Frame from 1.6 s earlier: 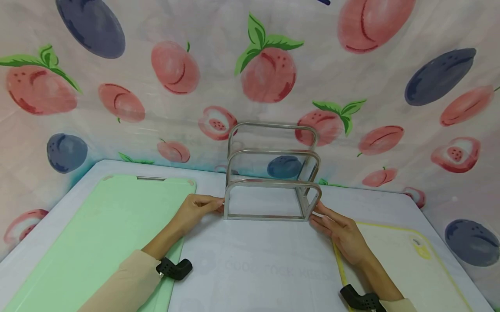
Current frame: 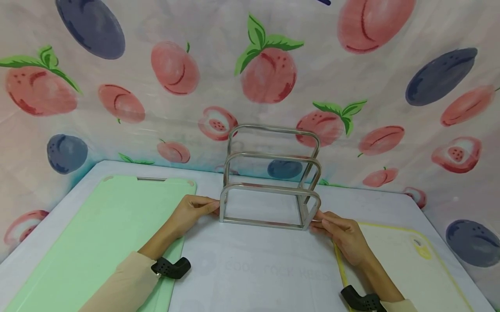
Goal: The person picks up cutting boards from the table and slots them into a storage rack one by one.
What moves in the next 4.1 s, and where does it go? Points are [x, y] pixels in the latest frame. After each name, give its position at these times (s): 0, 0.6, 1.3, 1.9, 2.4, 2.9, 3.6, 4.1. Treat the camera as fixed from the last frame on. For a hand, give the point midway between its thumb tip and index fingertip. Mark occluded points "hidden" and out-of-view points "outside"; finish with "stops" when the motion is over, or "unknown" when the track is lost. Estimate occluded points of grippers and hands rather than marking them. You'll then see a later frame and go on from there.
left hand: [222, 205] [222, 208] [221, 209] [222, 210] [213, 213] [169, 217] [82, 216] [68, 216]
right hand: [321, 217] [321, 218] [321, 219] [320, 220] [323, 218] [304, 234] [208, 241] [188, 235]

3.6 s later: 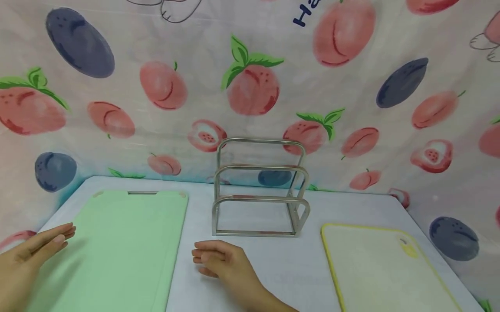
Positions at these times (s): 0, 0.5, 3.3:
left hand: [72, 232] [56, 233] [43, 234]
right hand: [200, 250] [179, 246] [172, 243]

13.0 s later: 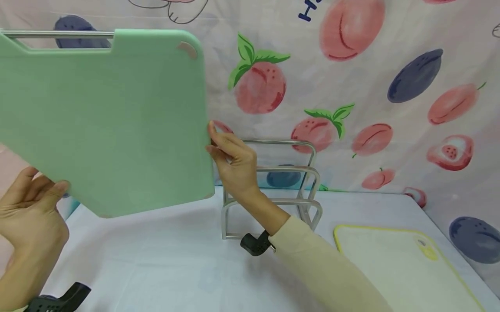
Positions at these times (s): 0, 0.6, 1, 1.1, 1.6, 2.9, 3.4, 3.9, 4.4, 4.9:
large green cutting board: [116, 128] [132, 126] [140, 128] [142, 128] [150, 127] [179, 123] [188, 123] [200, 122] [211, 122] [219, 122]
left hand: [53, 171] [78, 166] [87, 166] [89, 165] [97, 162] [125, 154] [134, 153] [146, 152] [155, 151] [164, 152]
right hand: [209, 137] [222, 136] [228, 136] [229, 136] [235, 137] [258, 135] [265, 136] [275, 136] [283, 135] [290, 135]

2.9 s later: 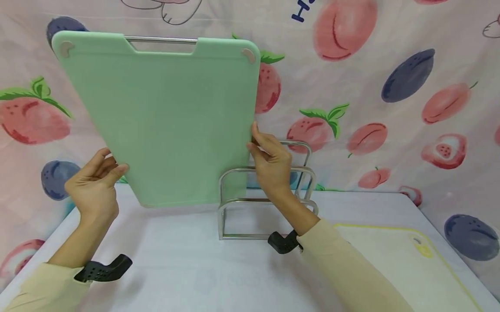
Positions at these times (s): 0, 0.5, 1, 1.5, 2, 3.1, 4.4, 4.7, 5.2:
large green cutting board: [173, 124] [183, 123] [195, 122] [206, 123] [214, 123] [232, 122] [255, 122] [262, 121] [268, 121]
left hand: [120, 155] [129, 154] [141, 153] [150, 152] [159, 153] [178, 153] [199, 151] [205, 151] [210, 151]
right hand: [252, 135] [260, 136] [269, 136] [277, 136] [285, 135] [301, 135] [320, 136] [326, 138] [331, 138]

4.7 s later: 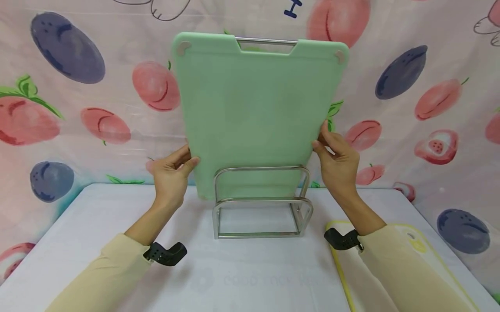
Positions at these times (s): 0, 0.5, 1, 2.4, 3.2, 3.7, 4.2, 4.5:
large green cutting board: [256, 120] [262, 119] [267, 119] [269, 121] stops
left hand: [199, 150] [204, 150] [207, 151] [212, 152] [213, 149] stops
right hand: [320, 135] [325, 136] [329, 136] [333, 135] [330, 131] [327, 130] stops

